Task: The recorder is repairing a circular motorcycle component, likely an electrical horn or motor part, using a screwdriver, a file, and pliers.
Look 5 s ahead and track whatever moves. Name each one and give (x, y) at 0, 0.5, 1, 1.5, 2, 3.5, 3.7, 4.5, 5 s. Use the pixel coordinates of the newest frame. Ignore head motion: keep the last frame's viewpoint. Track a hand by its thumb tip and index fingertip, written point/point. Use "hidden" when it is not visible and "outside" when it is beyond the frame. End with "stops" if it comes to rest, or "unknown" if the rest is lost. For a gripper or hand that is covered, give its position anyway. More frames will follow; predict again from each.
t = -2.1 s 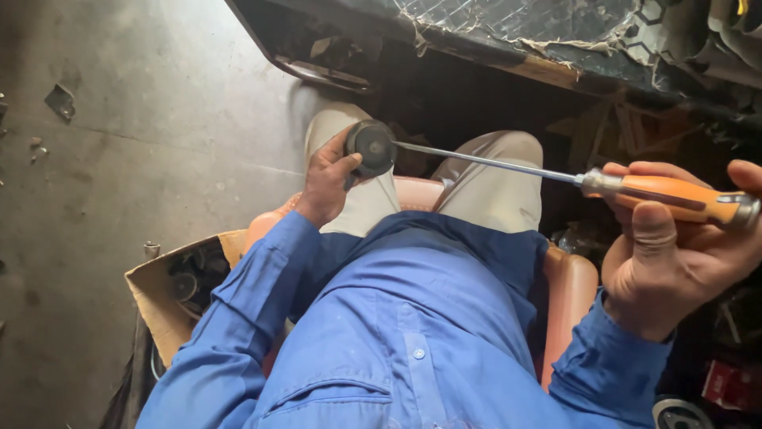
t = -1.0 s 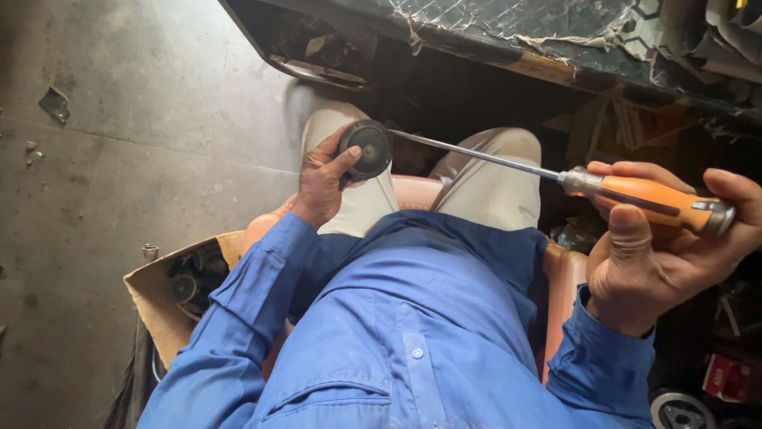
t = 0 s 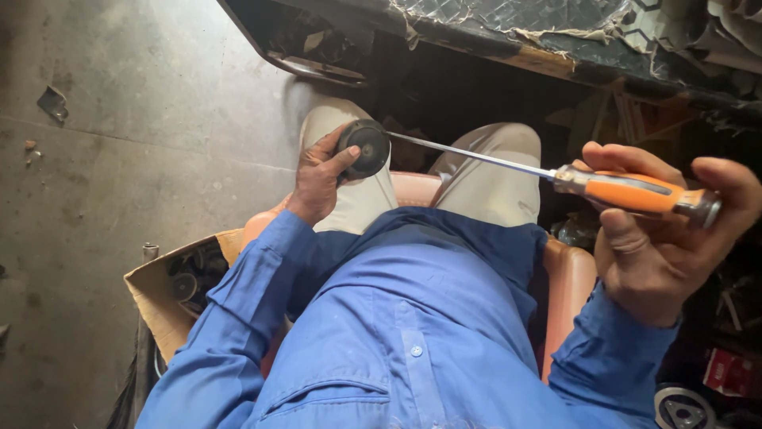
round black horn with bracket: (363, 149) (363, 152) (362, 149) (362, 151) (361, 149) (358, 151) (350, 156) (321, 131) (479, 50)
long orange-handled screwdriver: (569, 180) (574, 176) (566, 176) (566, 177) (560, 176) (555, 178) (643, 207) outside outside
left hand: (356, 150)/(356, 125) (357, 153)/(359, 128) (356, 151)/(357, 125) (356, 151)/(358, 124) (356, 150)/(357, 123) (350, 151)/(349, 127) (337, 152)/(342, 132) (292, 107)/(334, 113) outside/(495, 55)
right hand: (611, 206)/(707, 177) (611, 195)/(726, 154) (601, 223)/(701, 174) (600, 215)/(692, 171) (610, 227)/(680, 177) (627, 205)/(687, 185) (727, 279)/outside (402, 5)/outside (508, 62)/outside

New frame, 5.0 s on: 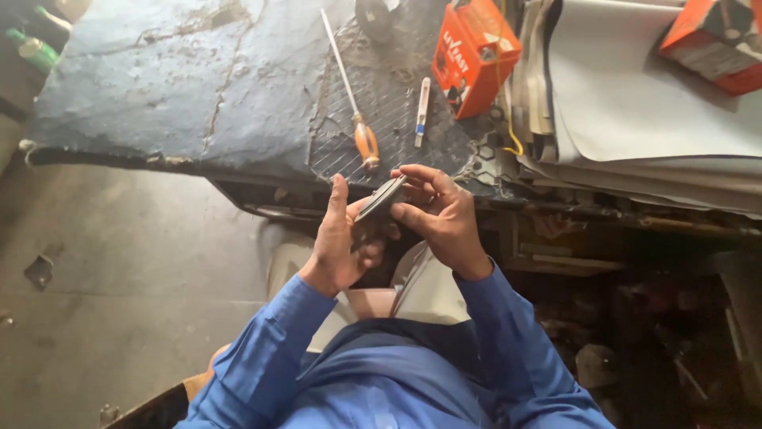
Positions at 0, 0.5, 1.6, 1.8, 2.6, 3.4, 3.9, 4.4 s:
round black horn with bracket: (380, 203) (440, 148) (506, 35) (513, 33) (520, 35) stops
yellow wire: (499, 60) (499, 60) outside outside outside outside outside outside
left hand: (333, 177)/(394, 202) (428, 192)/(428, 181) (504, 49)/(485, 69) (513, 44)/(492, 67) (524, 48)/(496, 73) stops
right hand: (395, 210)/(398, 169) (464, 142)/(458, 128) outside (592, 23)/(593, 4) (548, 54)/(550, 39) stops

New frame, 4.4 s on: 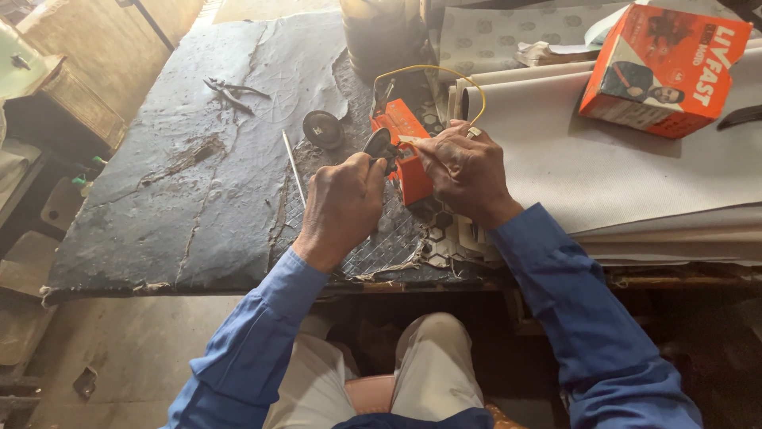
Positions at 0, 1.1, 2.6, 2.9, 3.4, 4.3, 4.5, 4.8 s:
round black horn with bracket: (379, 147) (248, 233) (248, 248) (247, 248) (251, 248) (247, 253) (239, 243) (241, 213)
long orange-handled screwdriver: (304, 205) (304, 205) (391, 326) (391, 329) (399, 331) (387, 330) (403, 314) (362, 247)
yellow wire: (441, 68) (410, 148) stops
left hand: (383, 162)/(370, 181) (226, 250)/(238, 253) (250, 271)/(248, 270) (250, 271)/(248, 270) (252, 272)/(248, 273) (248, 276)/(246, 275) (239, 273)/(241, 276) (231, 243)/(236, 238)
right hand: (420, 151)/(416, 140) (404, 244)/(412, 238) (422, 382)/(420, 350) (421, 384)/(421, 352) (442, 360)/(417, 360) (406, 391)/(406, 357) (422, 380)/(423, 348) (367, 286)/(360, 260)

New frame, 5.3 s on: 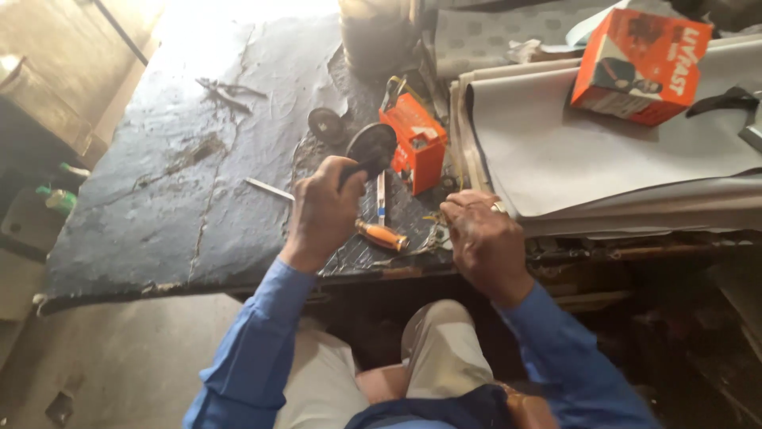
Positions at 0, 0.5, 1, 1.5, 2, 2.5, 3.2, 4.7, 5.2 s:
round black horn with bracket: (370, 150) (398, 141) (408, 131) (411, 130) (412, 131) (411, 130) (248, 253) (247, 265) (248, 263)
long orange-handled screwdriver: (355, 223) (355, 223) (355, 223) (355, 223) (355, 223) (355, 223) (355, 223) (409, 308) (407, 309)
yellow wire: (442, 125) (434, 114) (424, 100) (429, 99) (429, 97) (435, 93) (412, 153) stops
left hand: (362, 174)/(356, 165) (395, 156)/(384, 153) (411, 141)/(399, 145) (414, 141)/(399, 150) (415, 144)/(399, 150) (415, 144)/(399, 151) (241, 268)/(240, 266) (253, 291)/(252, 285) (253, 291)/(253, 284)
right hand: (450, 213)/(449, 200) (451, 198)/(448, 183) (457, 130)/(451, 125) (445, 133)/(443, 124) (439, 137)/(437, 127) (439, 143)/(437, 134) (375, 260)/(389, 228) (458, 353)/(462, 321) (456, 353)/(461, 321)

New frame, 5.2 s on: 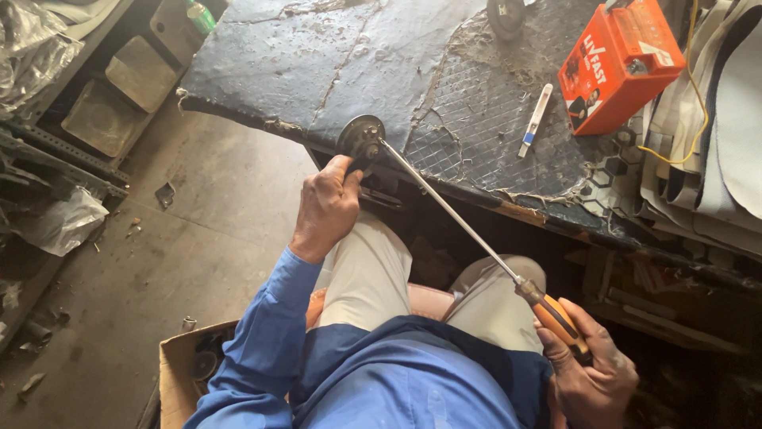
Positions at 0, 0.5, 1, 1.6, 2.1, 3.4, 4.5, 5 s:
round black horn with bracket: (362, 141) (367, 142) (364, 142) (364, 142) (366, 142) (371, 140) (545, 73) (676, 64)
long orange-handled screwdriver: (499, 261) (513, 262) (509, 261) (504, 260) (505, 262) (499, 265) (478, 150) (478, 150)
yellow wire: (689, 66) (689, 66) (689, 66) (689, 66) (689, 66) (689, 66) (689, 66) (755, 35)
left hand: (357, 172)/(358, 166) (359, 175)/(357, 166) (358, 175)/(357, 167) (357, 174)/(356, 165) (358, 176)/(358, 167) (362, 173)/(362, 162) (527, 98)/(520, 90) (666, 84)/(635, 82)
right hand: (544, 330)/(565, 302) (564, 325)/(591, 306) (564, 320)/(585, 301) (555, 324)/(589, 302) (555, 325)/(581, 301) (519, 315)/(537, 272) (674, 191)/(739, 144) outside

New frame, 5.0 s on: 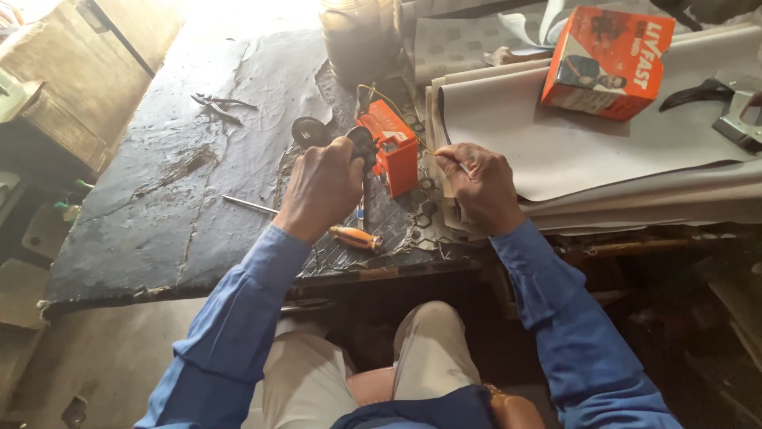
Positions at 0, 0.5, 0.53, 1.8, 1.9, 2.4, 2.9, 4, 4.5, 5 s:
round black horn with bracket: (361, 147) (382, 141) (383, 141) (384, 145) (384, 145) (383, 144) (384, 144) (361, 159) (267, 228) (258, 248)
yellow wire: (402, 113) (403, 104) (402, 104) (402, 102) (403, 102) (403, 100) (404, 101) (407, 112) (379, 122) (368, 125)
left hand: (362, 159)/(348, 163) (377, 153)/(370, 153) (377, 152)/(370, 153) (378, 155)/(373, 158) (378, 156)/(371, 157) (378, 156)/(371, 158) (378, 154)/(371, 159) (357, 174)/(353, 169) (252, 261)/(260, 245) (255, 278)/(247, 268)
right hand: (441, 158)/(440, 152) (422, 137)/(420, 135) (421, 137)/(419, 135) (406, 145)/(406, 139) (412, 137)/(414, 134) (408, 139)/(412, 136) (408, 141)/(409, 136) (421, 163)/(421, 158) (415, 209)/(406, 200) (368, 240)/(364, 230)

